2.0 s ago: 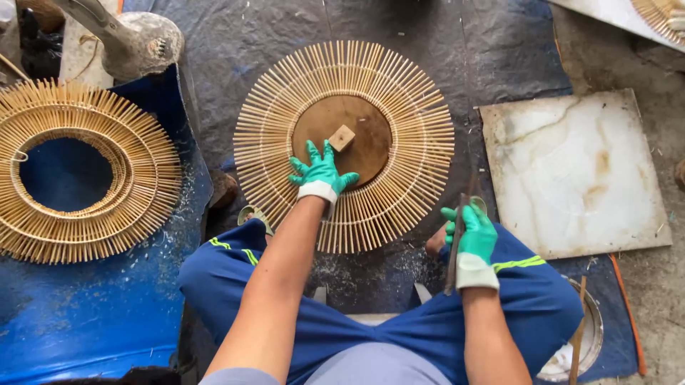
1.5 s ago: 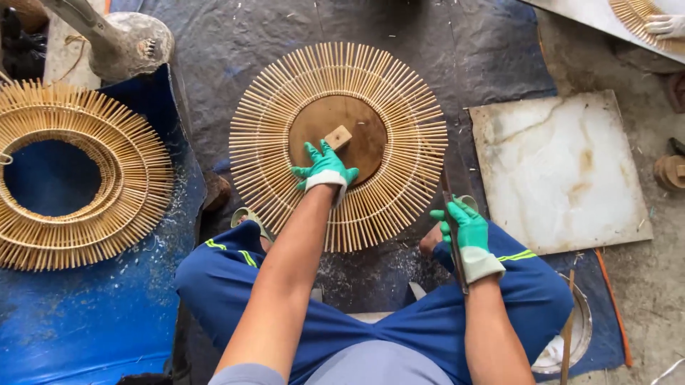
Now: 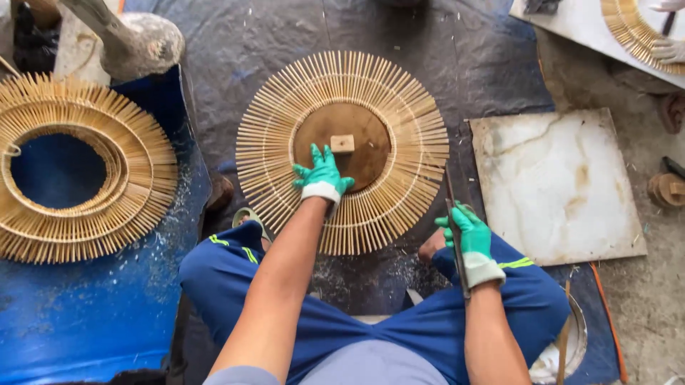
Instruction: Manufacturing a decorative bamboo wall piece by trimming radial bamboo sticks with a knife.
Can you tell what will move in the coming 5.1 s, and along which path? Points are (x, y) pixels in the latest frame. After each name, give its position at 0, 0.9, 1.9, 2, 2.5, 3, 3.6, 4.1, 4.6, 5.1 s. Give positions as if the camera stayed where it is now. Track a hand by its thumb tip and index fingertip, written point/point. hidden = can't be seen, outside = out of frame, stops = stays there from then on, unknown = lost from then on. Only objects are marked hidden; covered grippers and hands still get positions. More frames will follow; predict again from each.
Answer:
left hand: (353, 183)/(324, 144) (362, 186)/(334, 152) (362, 179)/(330, 153) (364, 184)/(332, 157) (359, 181)/(330, 156) (348, 178)/(328, 152) (355, 179)/(329, 151) (357, 181)/(328, 154) (359, 179)/(330, 156) (350, 178)/(326, 151)

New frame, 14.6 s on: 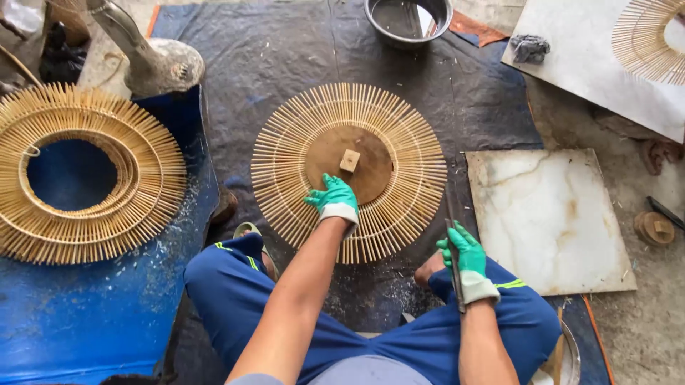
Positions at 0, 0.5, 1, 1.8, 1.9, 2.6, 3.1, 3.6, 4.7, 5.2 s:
bamboo sunburst ring: (349, 171) (353, 171) (350, 171) (348, 169) (348, 169) (340, 169) (348, 173) (370, 182) (342, 185) (377, 161)
long dark knife: (454, 250) (459, 249) (444, 247) (457, 255) (454, 258) (430, 273) (436, 268) (439, 261) (406, 158) (455, 144)
left hand: (347, 191)/(333, 175) (356, 200)/(335, 177) (359, 200)/(334, 176) (354, 197)/(332, 172) (353, 196)/(332, 171) (364, 196)/(340, 177) (353, 200)/(333, 176) (348, 209)/(325, 182) (291, 217)/(294, 213) (266, 213)/(266, 213)
right hand: (451, 230)/(452, 221) (454, 227)/(456, 219) (449, 228)/(450, 221) (456, 239)/(454, 230) (454, 238)/(454, 230) (434, 252)/(430, 250) (439, 248)/(437, 242) (443, 244)/(444, 235) (382, 164)/(389, 151) (439, 156)/(446, 124)

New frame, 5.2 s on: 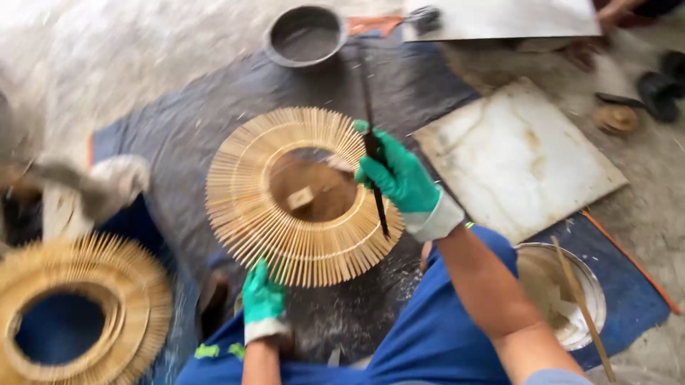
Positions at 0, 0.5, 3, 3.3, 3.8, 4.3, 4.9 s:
bamboo sunburst ring: (306, 194) (466, 140) hidden hidden (549, 165) stops
bamboo sunburst ring with hanging loop: (59, 321) hidden (95, 266) (116, 255) (215, 204) (318, 153) (392, 164)
long dark knife: (374, 144) (464, 108) hidden (453, 153) (573, 138) (572, 254) hidden
left hand: (260, 265)/(261, 265) (420, 160)/(425, 162) (169, 298)/(168, 298) (156, 272)/(145, 260) (216, 192)/(218, 183) (288, 122)/(292, 120) (417, 195)/(402, 186)
right hand: (363, 164)/(360, 129) (462, 118)/(458, 108) unknown

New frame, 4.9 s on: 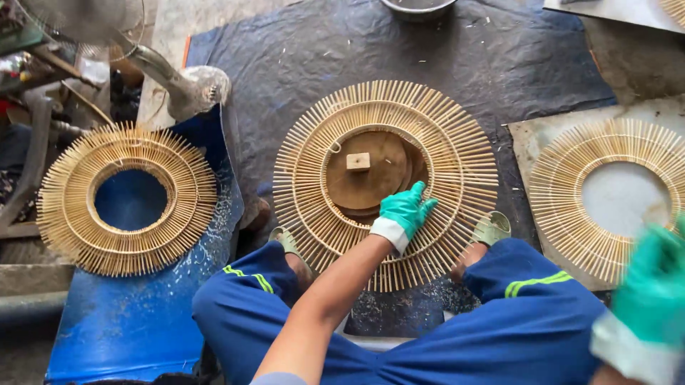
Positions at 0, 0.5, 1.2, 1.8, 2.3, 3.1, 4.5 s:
bamboo sunburst ring with hanging loop: (382, 182) (377, 195) (381, 195) (370, 189) (369, 184) (352, 189) (357, 178)
round wooden turntable with center block: (366, 170) (366, 170) (366, 170) (366, 170) (366, 170) (366, 170) (352, 178)
left hand: (433, 201)/(420, 184) (335, 171)/(327, 151) (337, 157)/(327, 148) (312, 177)/(313, 176) (307, 182)/(311, 180) (369, 226)/(334, 191) (372, 215)/(340, 173)
right hand: (585, 256)/(612, 252) (470, 210)/(489, 206) (482, 209)/(507, 200) (483, 200)/(489, 197) (472, 182)/(479, 171) (581, 240)/(592, 227) (524, 261)/(524, 247)

